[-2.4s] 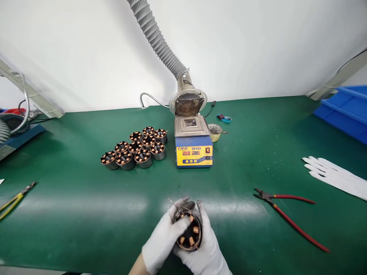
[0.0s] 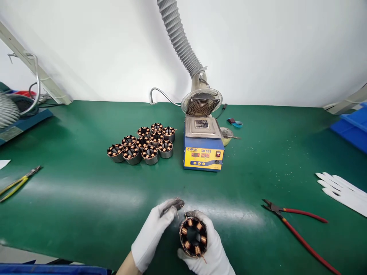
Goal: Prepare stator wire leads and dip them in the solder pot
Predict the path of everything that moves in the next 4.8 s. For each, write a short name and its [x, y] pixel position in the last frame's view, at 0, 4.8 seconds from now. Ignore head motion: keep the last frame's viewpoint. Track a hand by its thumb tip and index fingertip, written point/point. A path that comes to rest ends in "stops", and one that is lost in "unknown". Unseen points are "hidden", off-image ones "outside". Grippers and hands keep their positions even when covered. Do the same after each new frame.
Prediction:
copper-wound metal stator: [193, 236] [208, 182]
left hand: [181, 205]/[183, 199] [210, 205]/[210, 202]
right hand: [183, 245]/[190, 213] [215, 181]/[214, 172]

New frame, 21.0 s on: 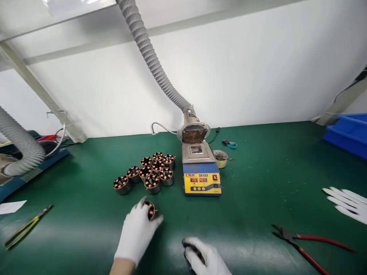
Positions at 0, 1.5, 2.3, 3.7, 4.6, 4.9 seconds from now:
copper-wound metal stator: [149, 212] [196, 273] [196, 260] [202, 255] [201, 260] [200, 259]
left hand: [154, 214]/[152, 212] outside outside/[197, 235] outside/[194, 225] [174, 208]/[176, 213] [196, 228]/[195, 225]
right hand: [186, 241]/[181, 236] [224, 255]/[215, 243] [200, 242]/[187, 239] [204, 231]/[191, 237] [204, 237]/[185, 243] [202, 237]/[185, 238]

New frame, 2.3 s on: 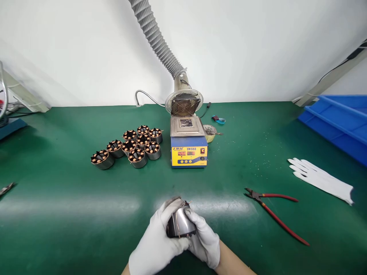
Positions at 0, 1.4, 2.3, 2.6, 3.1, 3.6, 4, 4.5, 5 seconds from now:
copper-wound metal stator: [181, 222] [186, 217] [185, 223] [184, 222] [188, 218] [188, 220] [188, 218] [185, 224] [177, 231]
left hand: [182, 242]/[182, 202] [184, 247]/[180, 194] [160, 181]/[163, 186] [183, 197]/[181, 195] [184, 241]/[176, 196] [188, 246]/[181, 200] [187, 243]/[185, 198] [163, 196]/[165, 188] [165, 207]/[168, 196]
right hand: [185, 209]/[173, 207] [189, 199]/[177, 204] [190, 204]/[170, 210] [187, 204]/[171, 205] [192, 198]/[176, 205] [193, 198]/[176, 205] [192, 197]/[176, 206] [188, 203]/[169, 218] [165, 241]/[182, 205]

